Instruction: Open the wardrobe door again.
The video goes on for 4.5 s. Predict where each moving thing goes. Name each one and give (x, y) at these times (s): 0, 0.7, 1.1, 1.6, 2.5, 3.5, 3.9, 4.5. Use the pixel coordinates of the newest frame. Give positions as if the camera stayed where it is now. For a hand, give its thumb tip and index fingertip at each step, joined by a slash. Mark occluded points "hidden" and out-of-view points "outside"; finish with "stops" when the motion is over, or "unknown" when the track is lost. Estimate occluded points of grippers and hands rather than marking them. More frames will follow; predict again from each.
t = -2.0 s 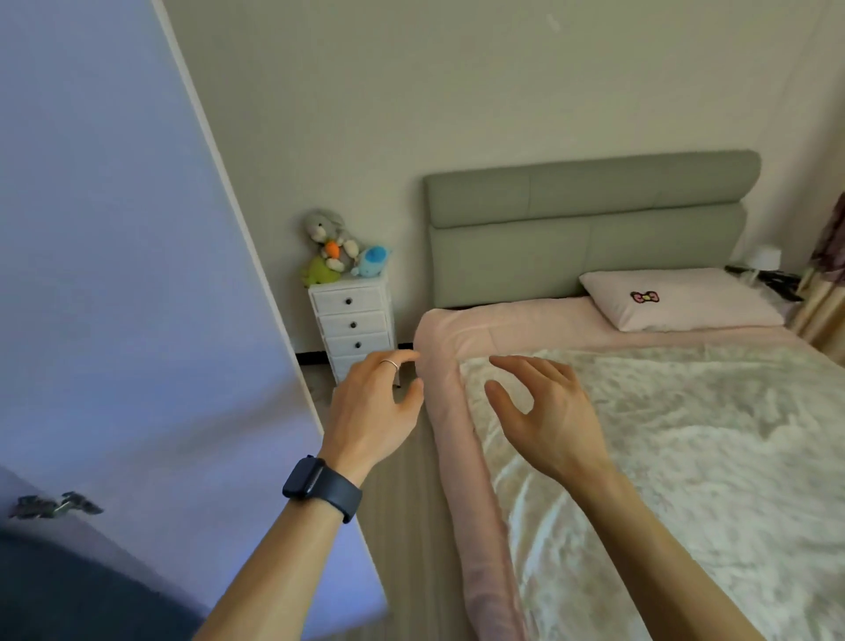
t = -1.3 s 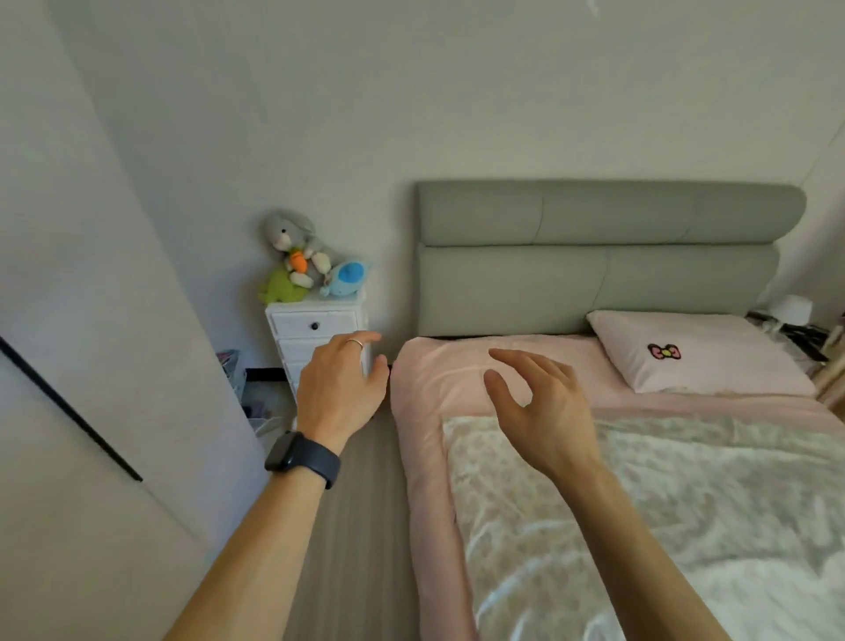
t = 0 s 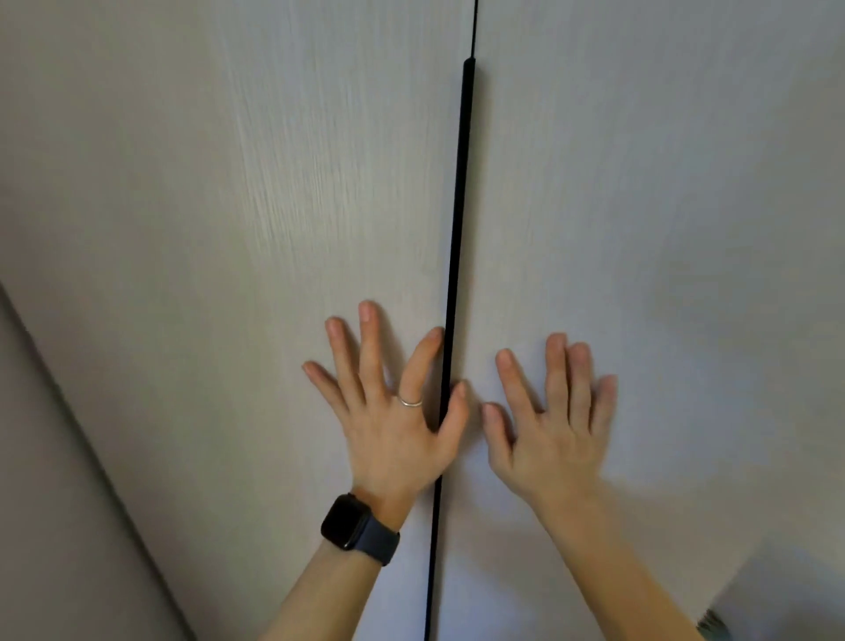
wardrobe door with long black handle: (264, 304) (268, 314) (257, 386) outside outside outside stops
plain wardrobe door without handle: (647, 304) (647, 304) (647, 304) (647, 304) (647, 304) (647, 304) (690, 275) (656, 410)
left hand: (457, 375)/(430, 321) (446, 394)/(423, 386) (428, 487)/(404, 490) outside unknown
right hand: (492, 398)/(512, 347) (493, 405)/(515, 351) (501, 431)/(522, 360) outside unknown

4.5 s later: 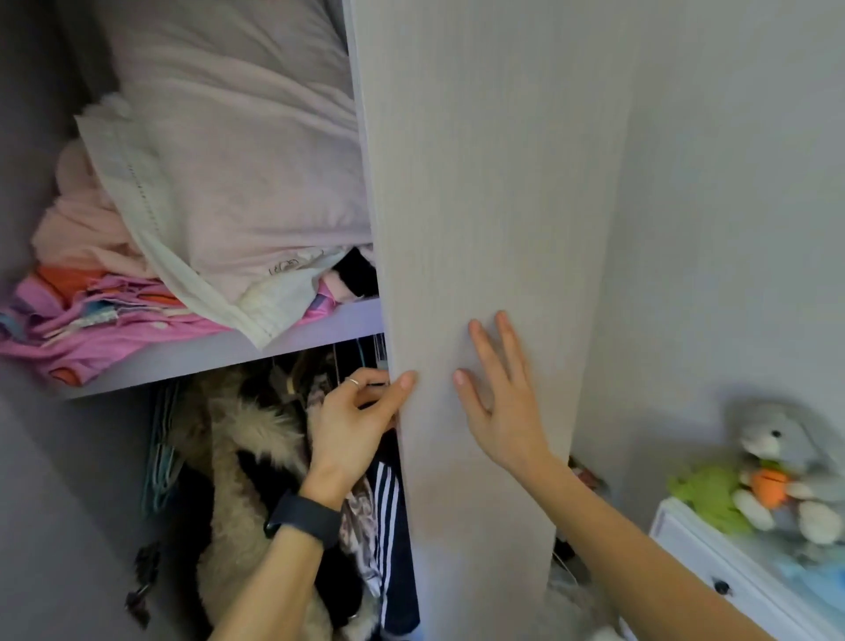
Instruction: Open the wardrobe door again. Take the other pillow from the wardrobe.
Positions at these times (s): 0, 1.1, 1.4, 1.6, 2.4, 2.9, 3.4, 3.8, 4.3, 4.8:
plain wardrobe door without handle: (488, 291) (679, 415) (726, 369) (724, 351) (688, 292) stops
pink pillow with strawberry patch: (251, 132) (251, 132) (251, 132) (251, 132) (251, 132) (251, 132) (296, 134) (280, 140) (289, 129) (442, 152)
left hand: (411, 378)/(401, 386) (693, 536)/(710, 448) (733, 532)/(767, 447) (732, 518)/(778, 443) (414, 359)/(414, 331) (271, 157)/(257, 128) (211, 68)/(168, 59) (224, 92)/(155, 84) (215, 44)/(164, 37) (369, 85)/(329, 90)
right hand: (461, 371)/(476, 323) (779, 609)/(819, 562) outside outside (490, 356)/(484, 339) (399, 153)/(394, 133) (331, 67)/(358, 66) (303, 98)/(338, 81) (312, 55)/(338, 20) (471, 78)/(504, 38)

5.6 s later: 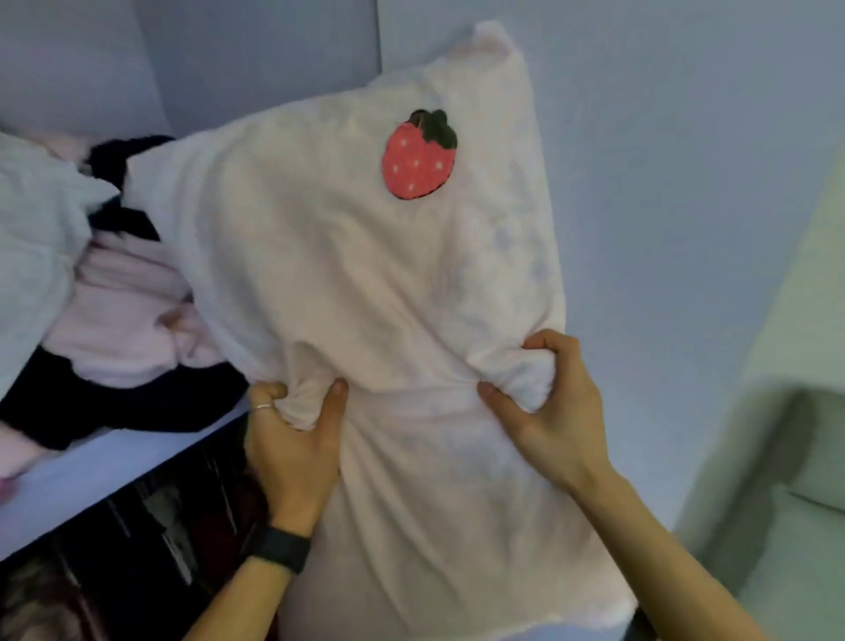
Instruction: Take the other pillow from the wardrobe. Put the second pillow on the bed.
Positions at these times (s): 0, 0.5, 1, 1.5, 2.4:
pink pillow with strawberry patch: (409, 370) (737, 596) outside outside outside
left hand: (344, 380)/(299, 395) (666, 594)/(614, 570) outside outside outside
right hand: (484, 391)/(525, 350) outside outside outside outside

